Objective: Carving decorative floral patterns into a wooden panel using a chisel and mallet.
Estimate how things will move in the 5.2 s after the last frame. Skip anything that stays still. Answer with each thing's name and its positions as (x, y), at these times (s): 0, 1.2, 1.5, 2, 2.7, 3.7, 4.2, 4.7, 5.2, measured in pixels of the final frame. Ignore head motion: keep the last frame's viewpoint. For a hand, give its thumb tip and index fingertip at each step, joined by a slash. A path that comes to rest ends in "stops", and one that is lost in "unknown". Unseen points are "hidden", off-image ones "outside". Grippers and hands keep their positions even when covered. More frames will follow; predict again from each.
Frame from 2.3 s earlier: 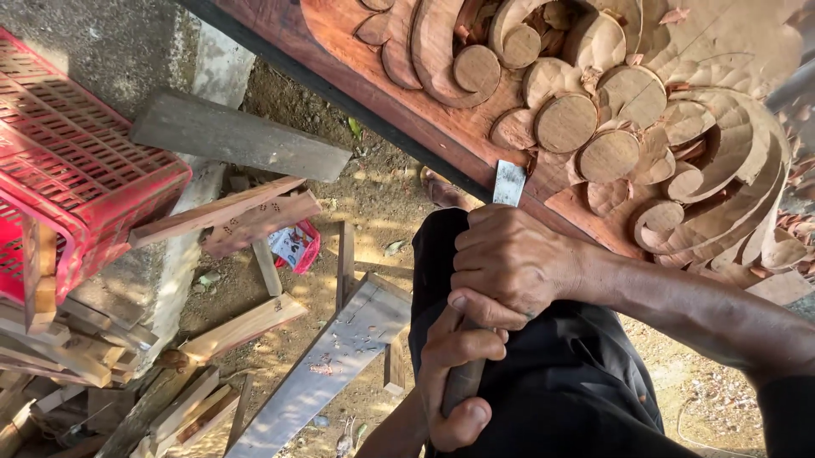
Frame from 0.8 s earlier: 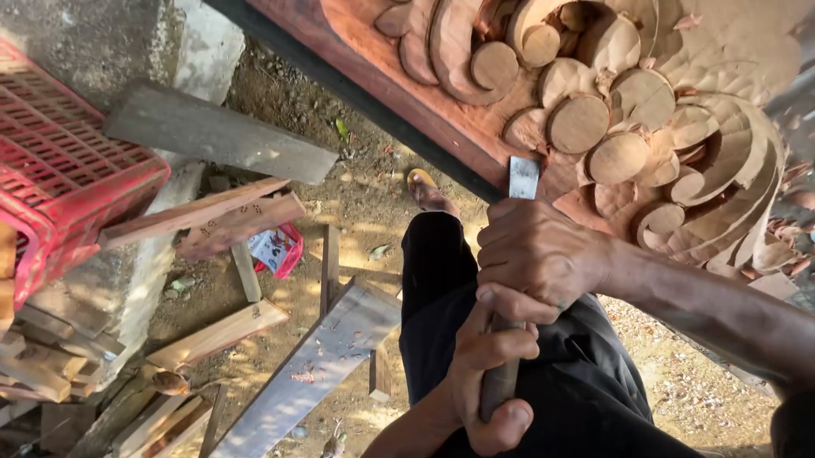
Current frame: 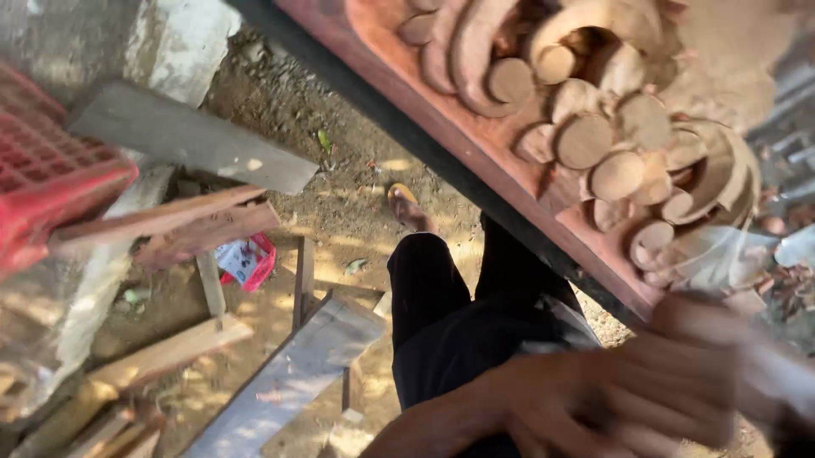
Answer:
wide flat chisel with wooden handle: (637, 350) (525, 290) (523, 289) (655, 358) (663, 275) (486, 278) (479, 260) (459, 253) (462, 244)
left hand: (599, 409)/(598, 343) (542, 404)/(549, 344) (537, 407)/(542, 351) (541, 345)/(542, 265) (530, 202)/(519, 130) (473, 341)/(459, 285) (463, 316)/(450, 282) (424, 296)/(420, 269) (430, 294)/(431, 260)
right hand: (524, 298)/(557, 288) (506, 282)/(537, 276) (507, 286)/(537, 277) (656, 362)/(632, 339) (698, 242)/(688, 257) (472, 296)/(492, 261) (472, 246)/(483, 239) (448, 236)/(479, 234) (443, 241)/(471, 227)

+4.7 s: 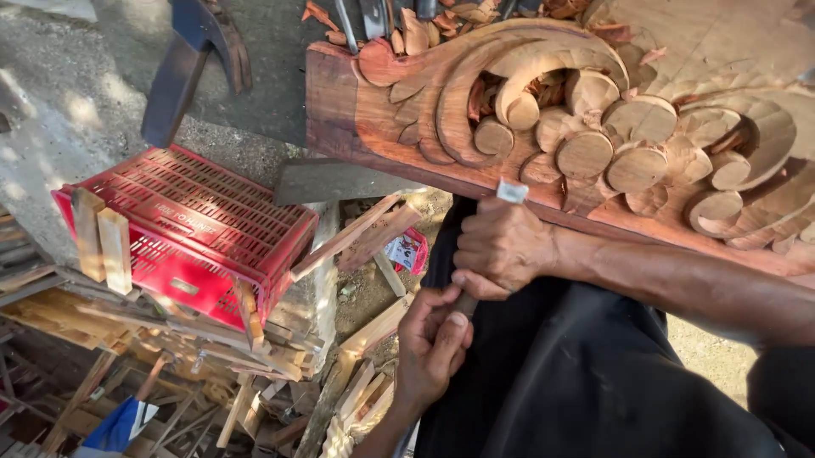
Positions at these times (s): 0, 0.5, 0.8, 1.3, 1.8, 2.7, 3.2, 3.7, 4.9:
wide flat chisel with wooden handle: (476, 282) (467, 283) (472, 287) (457, 259) (486, 295) (480, 276) (536, 337) (485, 289) (490, 279)
left hand: (458, 318)/(457, 297) (446, 325)/(452, 297) (457, 331)/(460, 306) (430, 298)/(433, 278) (474, 348)/(479, 310) (468, 318)/(469, 293) (489, 404)/(507, 377) (477, 338)/(482, 305) (474, 328)/(482, 301)
right hand: (458, 277)/(486, 267) (448, 287)/(474, 266) (455, 283)/(477, 270) (442, 268)/(462, 258) (464, 296)/(495, 286) (458, 272)/(482, 267) (516, 353)/(518, 323) (462, 278)/(496, 276) (476, 279)/(501, 274)

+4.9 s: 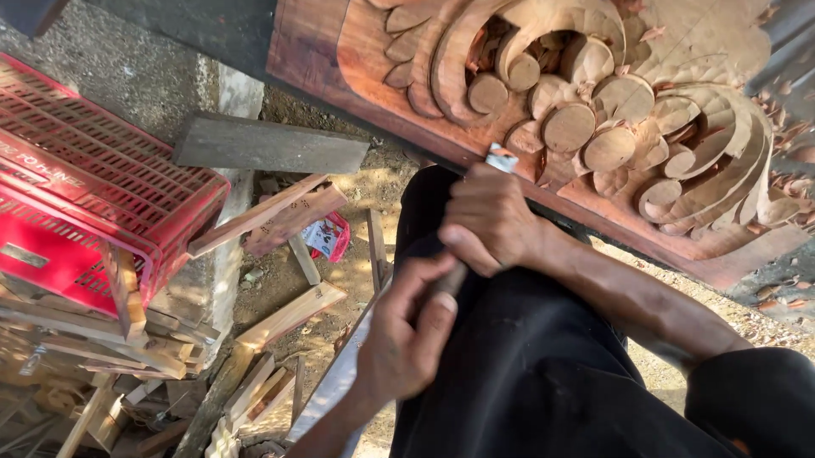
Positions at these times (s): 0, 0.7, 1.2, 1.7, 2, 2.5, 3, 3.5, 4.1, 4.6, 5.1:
wide flat chisel with wooden handle: (463, 252) (465, 261) (494, 287) (468, 267) (493, 284) (471, 274) (502, 287) (814, 250) hidden hidden outside
left hand: (444, 305)/(451, 276) (452, 304)/(454, 277) (483, 346)/(487, 308) (463, 307)/(463, 277) (479, 322)/(477, 289) (470, 318)/(468, 286) (492, 325)/(490, 291) (534, 195)/(560, 153) (499, 227)/(535, 192) (479, 221)/(525, 192) (539, 249)/(560, 227)
right hand: (450, 250)/(472, 249) (441, 249)/(468, 249) (479, 275)/(499, 274) (445, 250)/(477, 248) (470, 270)/(505, 263) (449, 259)/(480, 258) (483, 276)/(518, 266) outside/(794, 241) outside outside outside

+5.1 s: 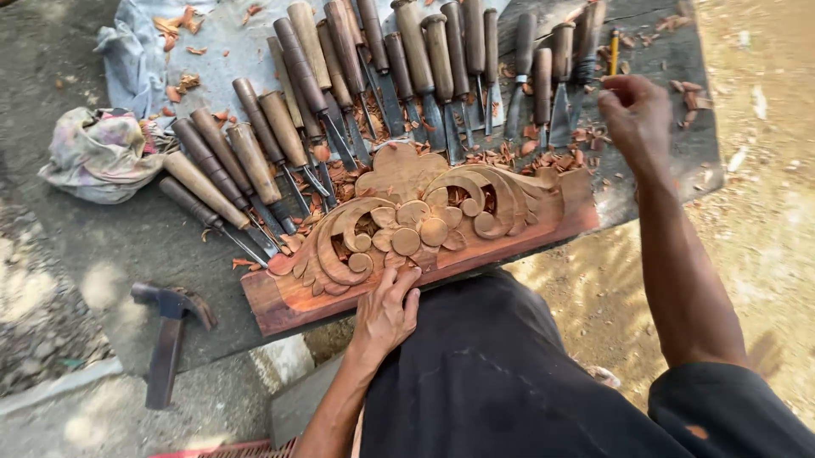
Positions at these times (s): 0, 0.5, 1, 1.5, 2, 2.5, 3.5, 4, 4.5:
claw hammer: (168, 328) (168, 328) (168, 328) (168, 328) (184, 314) (216, 321) (202, 293) (224, 301) (224, 301)
left hand: (415, 290)/(414, 273) (438, 279)/(436, 267) (434, 281)/(433, 269) (211, 313)/(169, 313) (202, 321)/(198, 328) (197, 335)/(233, 318) (218, 308)/(226, 310) (424, 278)/(418, 257) (391, 284)/(383, 287)
right hand: (600, 96)/(603, 85) (498, 100)/(505, 84) (554, 71)/(551, 66) (542, 68)/(544, 63) (561, 67)/(561, 68) (485, 69)/(486, 65) unknown

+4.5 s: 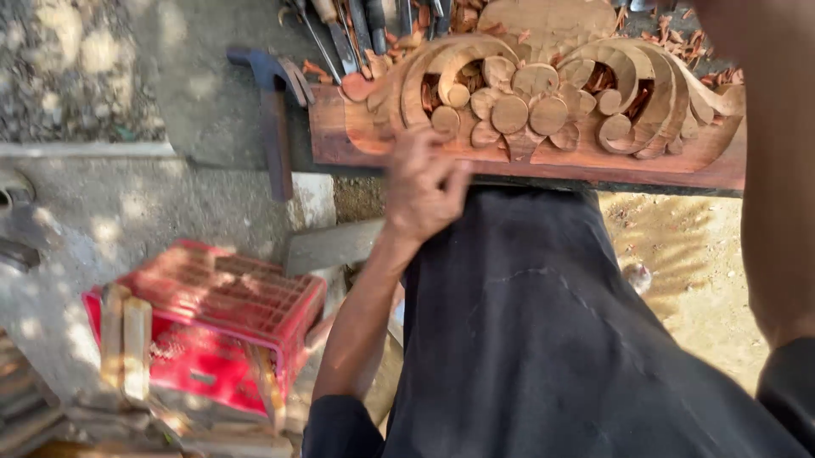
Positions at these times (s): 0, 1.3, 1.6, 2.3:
claw hammer: (273, 104) (176, 194) (161, 213) (308, 234)
left hand: (457, 165)/(446, 167) (215, 211)/(211, 190) (222, 223)/(209, 216) (338, 193)/(327, 176)

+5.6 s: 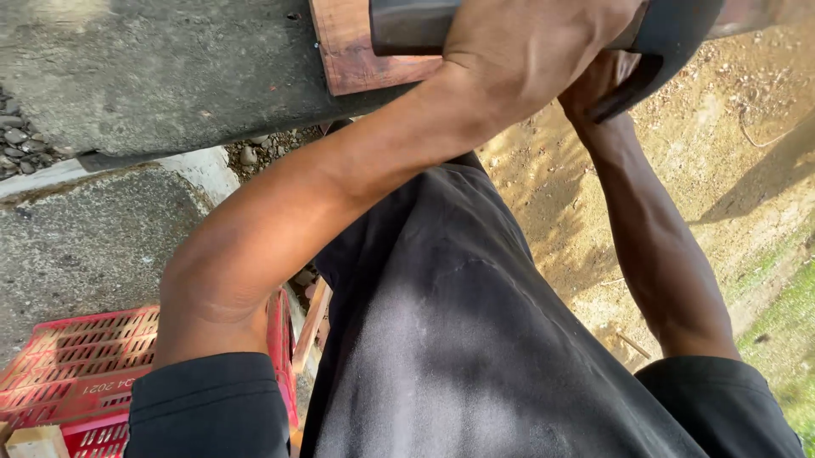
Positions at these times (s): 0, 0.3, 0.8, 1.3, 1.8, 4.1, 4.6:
claw hammer: hidden hidden hidden hidden outside outside (153, 14)
right hand: (609, 30)/(600, 11) (606, 28)/(608, 9) (563, 58)/(566, 52) (547, 69)/(547, 73) outside unknown

